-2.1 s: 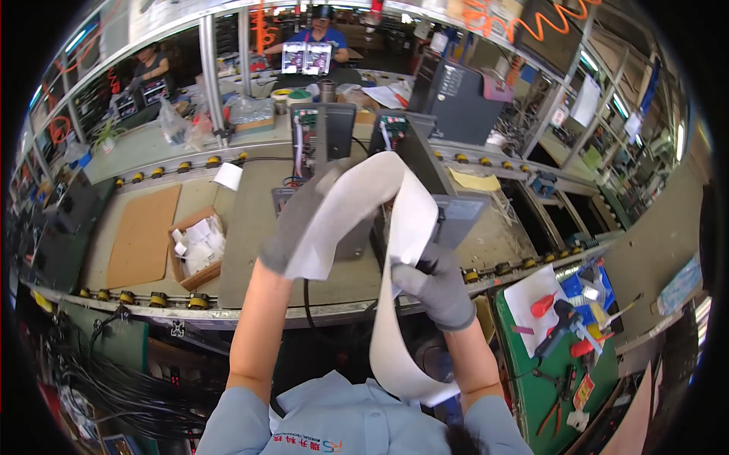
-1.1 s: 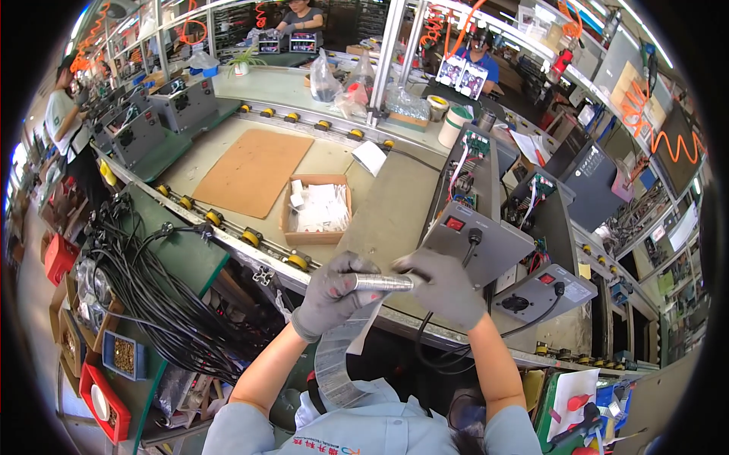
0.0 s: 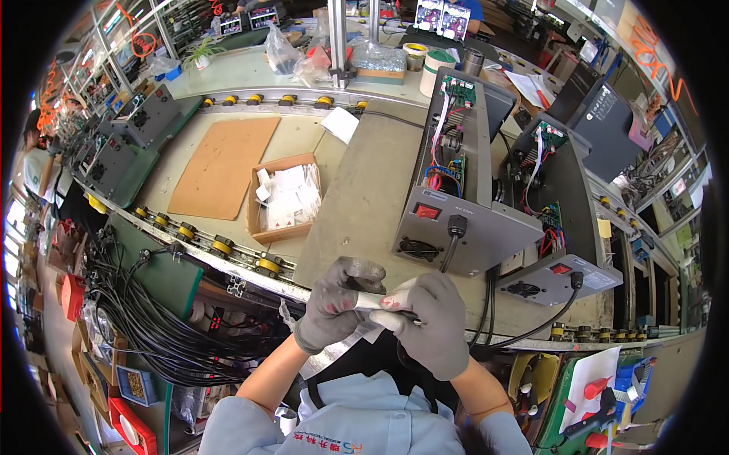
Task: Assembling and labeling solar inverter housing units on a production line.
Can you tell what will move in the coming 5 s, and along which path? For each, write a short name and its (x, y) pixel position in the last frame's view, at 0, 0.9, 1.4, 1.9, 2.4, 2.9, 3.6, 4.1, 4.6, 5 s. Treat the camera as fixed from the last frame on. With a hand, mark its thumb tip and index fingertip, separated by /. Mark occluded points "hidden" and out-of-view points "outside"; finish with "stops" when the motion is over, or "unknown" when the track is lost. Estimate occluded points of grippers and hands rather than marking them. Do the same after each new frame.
long strip of silver labels: (355, 330) (425, 294) (426, 288) (428, 288) (427, 289) (424, 288) (428, 288) (296, 253) (252, 203) (261, 216)
left hand: (380, 315)/(375, 280) (478, 267)/(478, 258) (457, 254)/(454, 246) (456, 254)/(454, 244) (462, 254)/(459, 242) (464, 252)/(462, 243) (468, 246)/(464, 246) (259, 221)/(255, 211) (296, 180)/(291, 162) (396, 217)/(401, 218)
right hand: (373, 320)/(394, 304) (499, 269)/(488, 265) (500, 253)/(489, 251) (499, 249)/(488, 251) (499, 251)/(488, 251) (497, 250)/(490, 247) (505, 259)/(509, 256) (469, 250)/(458, 246) (576, 302)/(584, 286) (556, 344)/(564, 328)

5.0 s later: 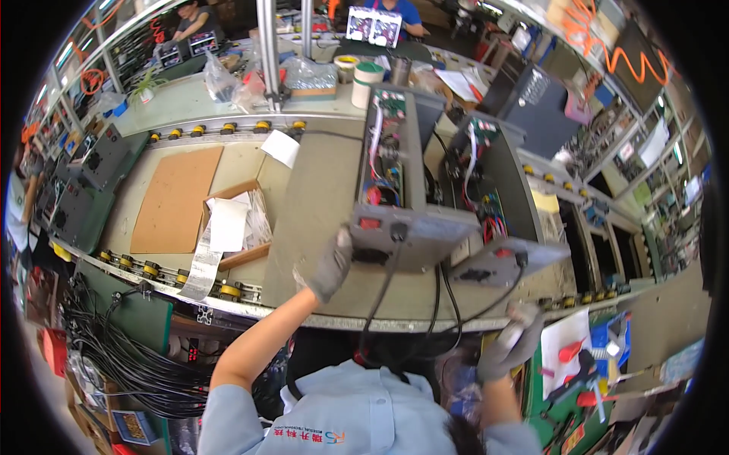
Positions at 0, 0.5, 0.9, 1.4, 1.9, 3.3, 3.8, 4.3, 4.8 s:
gray inverter housing with black power cord: (408, 182) (408, 182) (442, 181) (503, 189) (577, 201) (624, 228) stops
gray inverter housing with black power cord: (499, 205) (499, 205) (524, 188) (571, 196) (616, 209) (649, 233) stops
gray conveyor pallet: (364, 245) (392, 222) (393, 225) (452, 222) (529, 221) (589, 239) (589, 242) (587, 243) (594, 241)
left hand: (342, 231)/(348, 230) (359, 143)/(360, 131) (354, 223)/(355, 218) (423, 239)/(425, 231) (500, 244)/(500, 240) (563, 254)/(562, 250) (563, 252)/(561, 249) (560, 253)/(558, 250) (460, 217)/(459, 215)
right hand: (507, 323)/(513, 308) (421, 336)/(420, 331) (385, 292)/(391, 290) (443, 291)/(447, 292) (523, 278)/(523, 291) (584, 278)/(582, 287) (583, 276)/(581, 286) (579, 278)/(578, 288) (584, 283)/(584, 290)

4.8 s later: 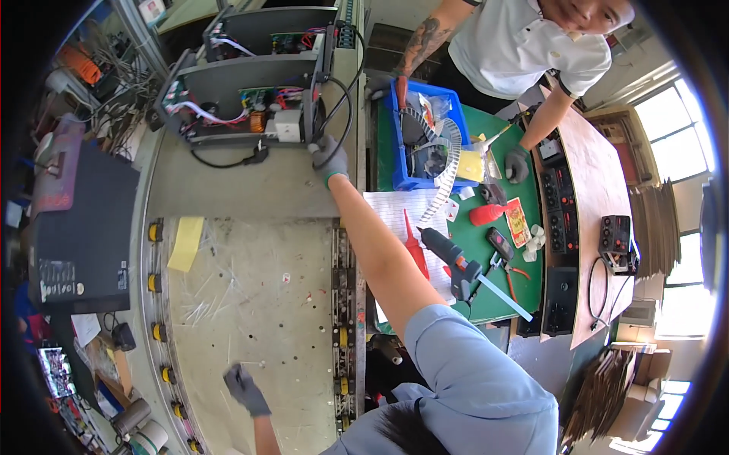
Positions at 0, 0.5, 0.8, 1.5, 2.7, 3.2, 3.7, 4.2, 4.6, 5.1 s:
gray inverter housing with black power cord: (273, 40) (260, 32) stops
left hand: (241, 373)/(237, 369) (278, 449)/(273, 445) outside outside outside outside outside outside outside outside
right hand: (309, 147)/(319, 145) (297, 359)/(295, 361) (311, 423)/(313, 421) (335, 428)/(336, 419) (335, 424)/(336, 416) (334, 425)/(336, 418) (335, 422)/(335, 415) (338, 425)/(337, 418) (337, 426)/(335, 419) (340, 422)/(339, 414)

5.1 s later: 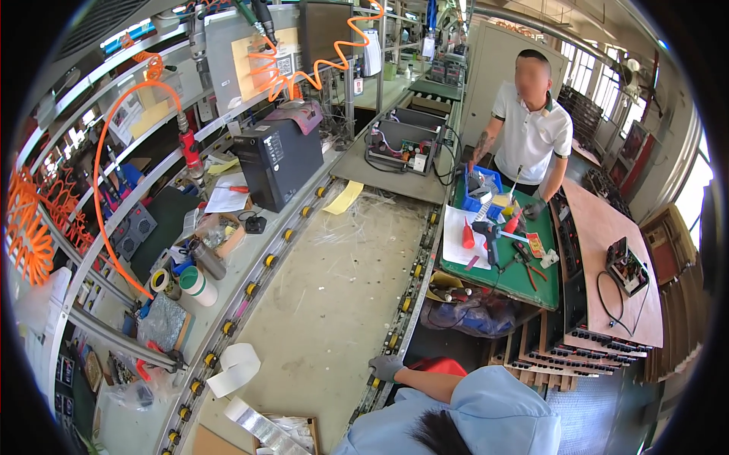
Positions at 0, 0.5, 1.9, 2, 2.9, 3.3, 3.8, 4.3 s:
dark green conveyor pallet: hidden hidden outside outside (276, 421) (288, 388) (318, 333) (318, 304)
open inverter housing with white breaker: hidden hidden hidden hidden (211, 423) (226, 391) (255, 343) (288, 270)
open inverter housing with white breaker: hidden hidden hidden hidden outside (285, 430) (324, 378) (350, 332)
left hand: outside outside outside outside (330, 425)/(308, 426) (348, 389)/(323, 388) (384, 335)/(363, 332) (425, 354)/(422, 348)
right hand: (371, 370)/(372, 367) (377, 353)/(380, 349) (344, 381)/(338, 371) (334, 390)/(327, 382) (312, 398)/(321, 389) (327, 364)/(334, 357) (348, 313)/(354, 310) (391, 251)/(388, 254)

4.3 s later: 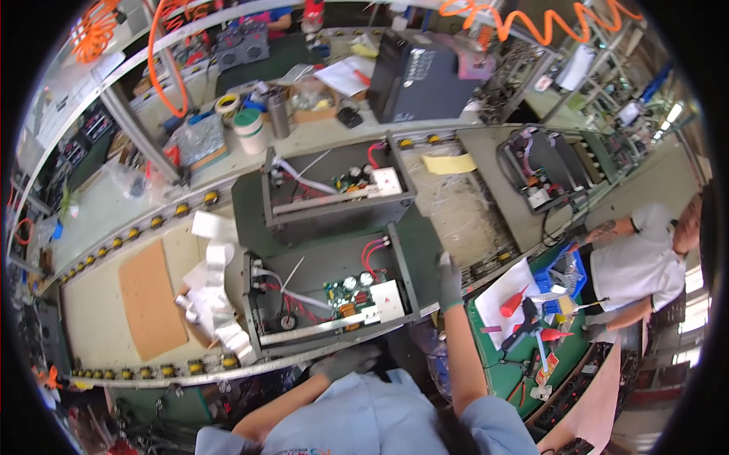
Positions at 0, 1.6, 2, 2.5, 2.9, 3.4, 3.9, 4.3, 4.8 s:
dark green conveyor pallet: (336, 237) (352, 233) stops
open inverter housing with white breaker: (330, 290) (368, 283) stops
left hand: (372, 366)/(377, 357) (353, 178)/(357, 172) (353, 192)/(356, 189) (352, 191)/(358, 186) (353, 188)/(362, 185) (356, 184)/(357, 184) (388, 219)/(386, 213) (369, 284)/(369, 277) (369, 293)/(376, 288)
right hand: (442, 255)/(439, 253) (476, 248)/(471, 248) (398, 186)/(389, 178) (381, 191)/(379, 191) (394, 168)/(388, 166) (398, 177)/(390, 172) (420, 298)/(410, 291) (397, 297)/(396, 298) (400, 296)/(399, 294)

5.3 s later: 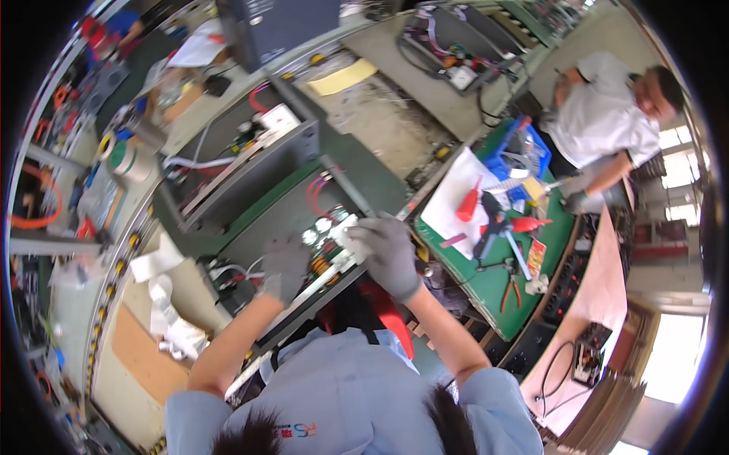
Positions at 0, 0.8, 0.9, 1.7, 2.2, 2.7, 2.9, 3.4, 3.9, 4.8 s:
blue hot glue gun: (493, 218) (510, 235) (493, 246) (404, 188) (386, 198) (348, 267) (368, 279) (371, 263) (361, 233) (357, 251)
left hand: (300, 259)/(303, 255) (319, 252)/(303, 239) (365, 265)/(350, 237) (386, 173)/(405, 189) (371, 187)/(393, 198) (347, 272)/(369, 256) (337, 337)/(355, 269) (298, 264)/(288, 236) (271, 227)/(271, 207) (314, 262)/(313, 250)
right hand: (369, 247)/(355, 233) (490, 246)/(502, 243) (472, 256)/(481, 253) (454, 197)/(471, 203) (465, 197)/(486, 197) (346, 303)/(363, 248) (355, 310)/(358, 279) (369, 306)/(367, 272) (361, 277)/(365, 238) (373, 279)/(378, 261)

